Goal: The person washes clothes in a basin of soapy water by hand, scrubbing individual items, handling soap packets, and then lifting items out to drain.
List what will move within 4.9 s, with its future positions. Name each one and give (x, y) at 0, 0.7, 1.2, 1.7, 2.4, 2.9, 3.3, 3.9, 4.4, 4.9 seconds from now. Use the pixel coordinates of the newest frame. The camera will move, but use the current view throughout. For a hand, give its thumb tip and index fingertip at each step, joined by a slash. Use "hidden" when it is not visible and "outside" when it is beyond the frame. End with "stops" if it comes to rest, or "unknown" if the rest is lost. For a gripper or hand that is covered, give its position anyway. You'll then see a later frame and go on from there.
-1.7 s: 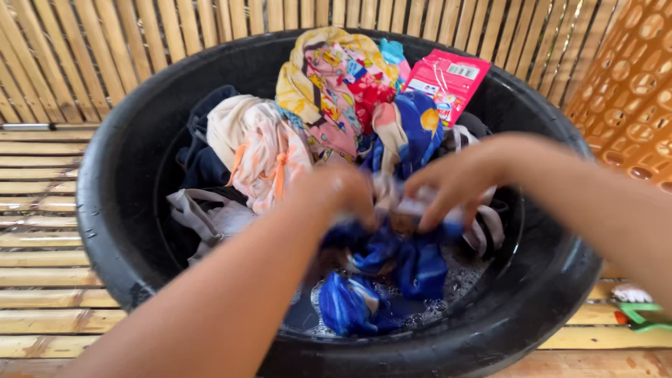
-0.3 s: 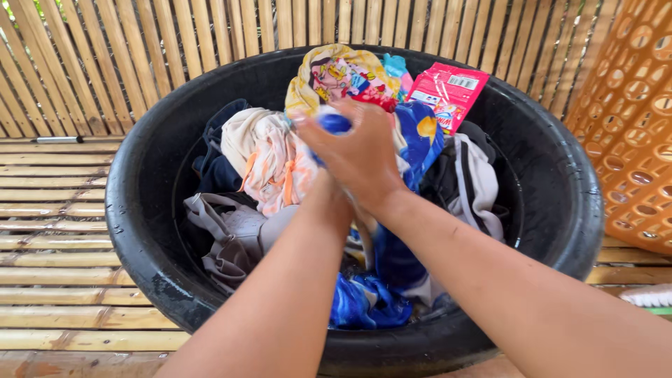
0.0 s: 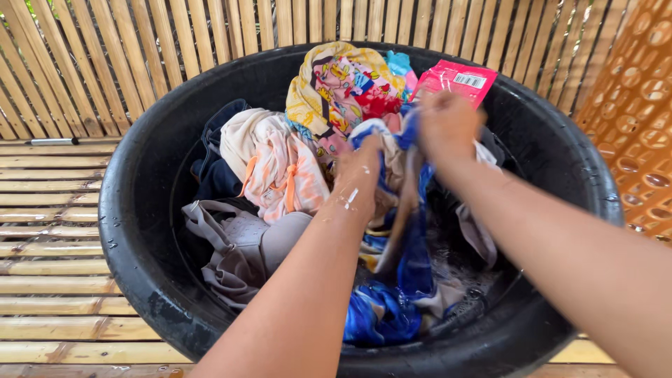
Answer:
blue and cream floral garment: (397, 236) (408, 228) (410, 352) stops
pink detergent packet: (455, 89) (461, 69) (471, 131) (384, 219) (332, 187) (320, 197) (407, 224) (463, 166) (461, 115) (465, 44)
left hand: (377, 143)/(352, 151) (396, 213)/(377, 200) (351, 116)/(370, 135) (334, 137)/(358, 155) (279, 124)/(299, 126) (215, 92)/(273, 122) (280, 124)/(328, 139) (391, 139)/(405, 97) (399, 78)/(395, 80) (432, 11)/(430, 7)
right hand: (427, 94)/(436, 106) (488, 79)/(486, 74) (507, 82)/(484, 85) (399, 148)/(383, 148) (373, 174)/(358, 174) (367, 204)/(350, 190) (444, 202)/(422, 197) (472, 164)/(458, 174) (476, 138)/(451, 165) (525, 120)/(507, 129)

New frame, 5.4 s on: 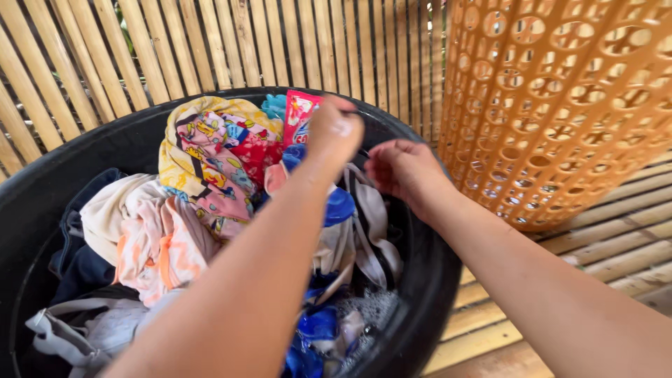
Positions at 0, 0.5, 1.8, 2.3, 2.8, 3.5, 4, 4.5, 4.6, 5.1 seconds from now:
blue and cream floral garment: (328, 278) (328, 278) (294, 289) (264, 202) (287, 271) (334, 296) (279, 304) (224, 252) (235, 238) (181, 292)
pink detergent packet: (304, 118) (285, 132) stops
left hand: (350, 117)/(344, 106) (580, 166)/(586, 170) (296, 334)/(301, 319) (177, 71)/(204, 74) (251, 231)/(263, 234) (324, 325)/(315, 310) (296, 235)/(302, 233) (69, 172)/(112, 162) (105, 190)/(172, 186) outside/(37, 178)
right hand: (380, 154)/(372, 160) (638, 224)/(656, 209) (313, 301)/(317, 303) (246, 217)/(231, 235) (148, 267)/(152, 248) (317, 170)/(328, 158) (270, 243)/(252, 259) (242, 185)/(228, 188) (150, 173)/(140, 166) outside

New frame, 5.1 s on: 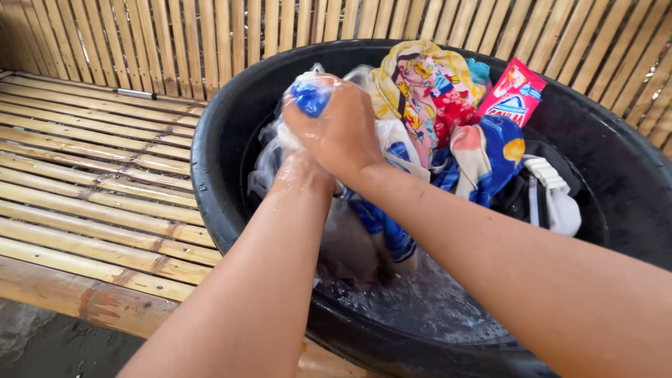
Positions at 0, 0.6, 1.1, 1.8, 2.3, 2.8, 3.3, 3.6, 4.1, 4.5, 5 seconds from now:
blue and cream floral garment: (373, 200) (425, 160) (458, 256) (459, 228) (445, 192) (424, 252) (443, 235) (405, 204) (394, 212) (413, 216) (431, 196)
left hand: (282, 75)/(321, 70) (377, 112)/(396, 111) (442, 268)/(434, 247) (491, 149)/(475, 137) (368, 25)/(419, 53) (420, 105)/(423, 122) (475, 182)/(458, 191) (395, 95)/(399, 104) (392, 107)/(413, 118) (410, 126)/(425, 140) (468, 144)/(448, 141)
right hand: (285, 100)/(304, 97) (446, 70)/(438, 89) (455, 283)/(437, 266) (485, 160)/(460, 147) (454, 109)/(446, 95) (392, 119)/(397, 128) (475, 59)/(471, 71) (413, 201)/(428, 157) (338, 140)/(372, 113) (444, 116)/(444, 139) (454, 95)/(439, 100)

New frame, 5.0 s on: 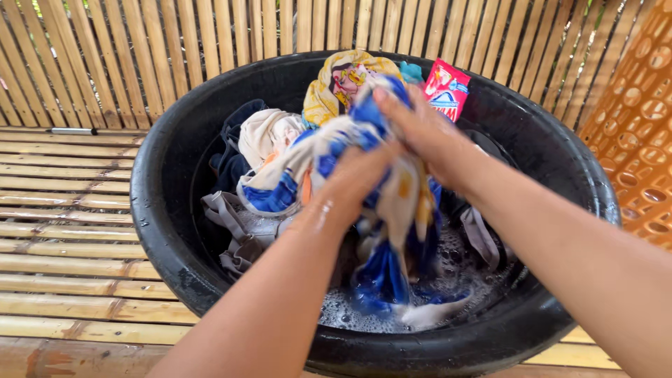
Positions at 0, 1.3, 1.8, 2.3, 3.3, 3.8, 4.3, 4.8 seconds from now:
blue and cream floral garment: (378, 194) (371, 186) (346, 156) (313, 167) (356, 196) (389, 167) (386, 165) (406, 255)
left hand: (402, 143)/(390, 142) (358, 118)/(382, 125) (277, 92)/(328, 92) (324, 132)/(349, 114) (294, 172)/(292, 154) (289, 85)/(283, 96) (280, 66)/(283, 74) (375, 267)/(390, 252)
right hand: (382, 100)/(373, 105) (404, 132)/(415, 140) (380, 145)/(372, 128) (324, 128)/(333, 122) (368, 150)/(373, 147) (474, 102)/(471, 103) (482, 98)/(466, 114) (398, 241)/(392, 217)

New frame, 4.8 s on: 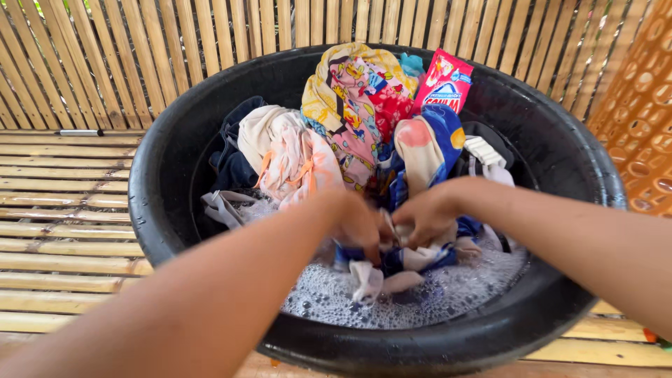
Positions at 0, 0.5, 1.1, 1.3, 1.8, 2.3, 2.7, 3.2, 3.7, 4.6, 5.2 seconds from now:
blue and cream floral garment: (404, 252) (400, 225) (394, 248) (389, 253) (398, 217) (362, 204) (365, 237) (391, 248) (380, 220) (382, 206) (388, 248)
left hand: (373, 265)/(388, 249) (365, 157)/(371, 168) (344, 137)/(368, 138) (351, 142)/(371, 141) (389, 151)/(388, 162) (276, 67)/(286, 65) (290, 114)/(323, 107) (342, 146)/(365, 148) (345, 158)/(337, 134) (311, 86)/(324, 82) (389, 127)/(398, 133)
right hand: (395, 238)/(390, 214) (397, 170)/(399, 178) (322, 111)/(333, 135) (306, 126)/(318, 147) (383, 106)/(384, 125) (395, 210)/(391, 203) (264, 131)/(284, 95) (332, 126)/(348, 130) (392, 143)/(397, 143) (310, 109)/(319, 91) (329, 138)/(342, 130)

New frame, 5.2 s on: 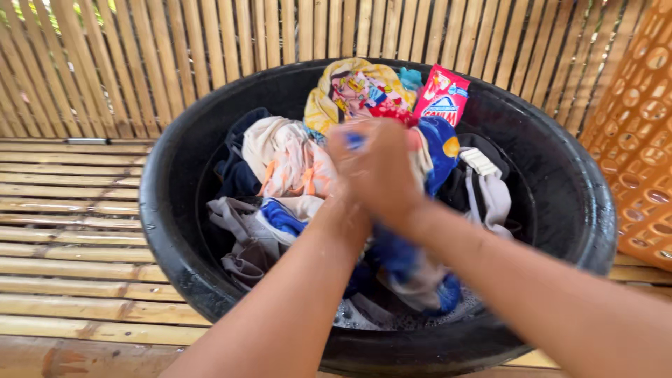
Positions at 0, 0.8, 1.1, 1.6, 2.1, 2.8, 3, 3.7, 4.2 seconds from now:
blue and cream floral garment: (388, 247) (414, 267) (410, 260) (370, 190) (360, 247) (381, 228) (377, 221) (362, 228) (375, 220)
left hand: (388, 133)/(397, 138) (378, 264)/(380, 258) (380, 264)/(379, 255) (343, 53)/(346, 52) (285, 138)/(313, 122) (359, 123)/(379, 128) (414, 158)/(385, 157) (307, 106)/(323, 108) (329, 148)/(348, 138)
right hand: (331, 143)/(343, 136) (419, 260)/(421, 252) (402, 243)/(399, 235) (413, 192)/(401, 196) (292, 139)/(310, 132) (367, 113)/(372, 123) (368, 91)/(368, 108) (287, 144)/(299, 111) (375, 125)/(382, 139)

